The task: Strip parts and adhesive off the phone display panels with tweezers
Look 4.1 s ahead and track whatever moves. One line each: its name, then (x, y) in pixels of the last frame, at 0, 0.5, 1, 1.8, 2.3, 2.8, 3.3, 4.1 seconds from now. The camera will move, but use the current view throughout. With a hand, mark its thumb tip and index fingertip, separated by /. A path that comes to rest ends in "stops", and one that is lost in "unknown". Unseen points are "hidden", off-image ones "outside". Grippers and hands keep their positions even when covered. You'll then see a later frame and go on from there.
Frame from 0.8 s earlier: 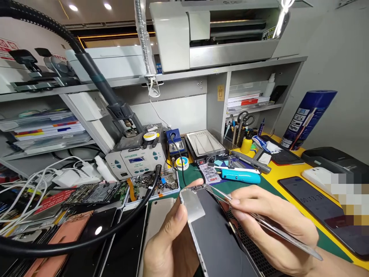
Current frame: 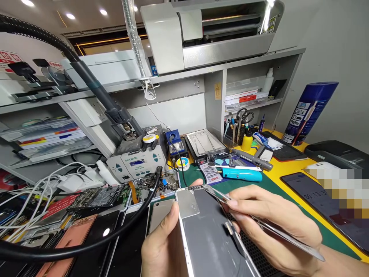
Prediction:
long metal tweezers: (262, 222) (262, 223) (262, 224) (269, 229) (270, 230) (271, 230) (264, 231) (260, 226)
left hand: (179, 199)/(198, 183) (179, 202)/(198, 186) (180, 204)/(199, 186) (177, 209)/(198, 187) (177, 211)/(196, 188) (178, 213)/(200, 187) (179, 208)/(198, 182) (182, 199)/(201, 183)
right hand: (241, 215)/(228, 208) (243, 218)/(227, 210) (244, 219)/(227, 210) (250, 223)/(234, 214) (253, 222)/(236, 217) (250, 220)/(235, 217) (244, 225)/(230, 212) (238, 218)/(225, 212)

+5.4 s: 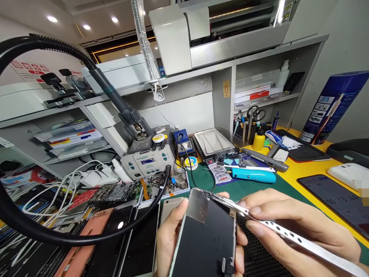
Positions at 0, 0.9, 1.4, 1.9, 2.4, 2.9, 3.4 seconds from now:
long metal tweezers: (280, 230) (280, 235) (279, 237) (277, 235) (274, 232) (273, 228) (271, 226)
left hand: (189, 196)/(245, 243) (184, 202)/(215, 193) (186, 199)/(227, 195) (189, 194)/(237, 209) (190, 194)/(240, 220) (193, 192)/(223, 186) (194, 193)/(225, 190)
right hand: (257, 221)/(252, 221) (262, 224)/(255, 226) (260, 226)/(247, 225) (252, 219)/(242, 219) (254, 222)/(238, 217) (250, 215)/(236, 212) (246, 215)/(239, 215)

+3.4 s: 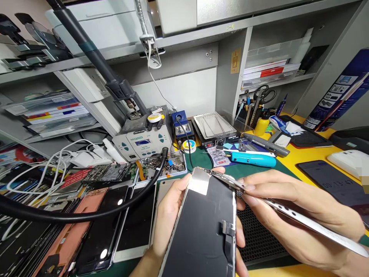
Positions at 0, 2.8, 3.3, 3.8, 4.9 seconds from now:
black phone display panel: (203, 225) hidden hidden (203, 222) (210, 220)
long metal tweezers: (283, 210) (272, 191) (277, 192) (291, 198) (312, 208)
right hand: (251, 197)/(247, 197) (241, 185)/(240, 181) (245, 184)/(245, 181) (258, 186)/(258, 186) (270, 193)/(271, 201)

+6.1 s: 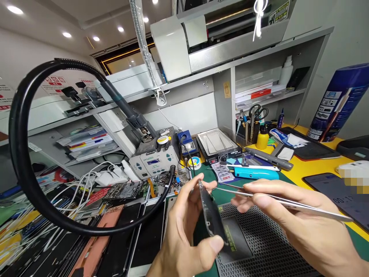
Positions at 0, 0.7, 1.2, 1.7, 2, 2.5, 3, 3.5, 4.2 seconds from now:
black phone display panel: (211, 214) (210, 196) (219, 195) (228, 199) (205, 182) (195, 182) (197, 184) stops
long metal tweezers: (283, 202) (284, 172) (266, 165) (275, 167) (309, 156) (252, 227) (248, 238) (249, 240) (250, 244)
left hand: (224, 243)/(204, 178) (222, 222)/(184, 186) (233, 231)/(194, 191) (211, 170)/(251, 195) (193, 166)/(222, 174) (181, 169)/(207, 171) (184, 170)/(211, 176) stops
right hand: (247, 195)/(243, 192) (249, 164)/(244, 160) (239, 173)/(235, 159) (244, 170)/(239, 157) (269, 150)/(259, 141) (223, 218)/(215, 215) (229, 231)/(218, 233) (229, 230)/(215, 231) (231, 232)/(218, 239)

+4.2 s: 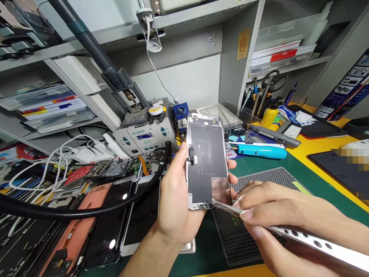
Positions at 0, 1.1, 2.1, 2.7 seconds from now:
right hand: (253, 216)/(244, 228) (256, 216)/(246, 220) (261, 220)/(241, 234) (258, 220)/(239, 229)

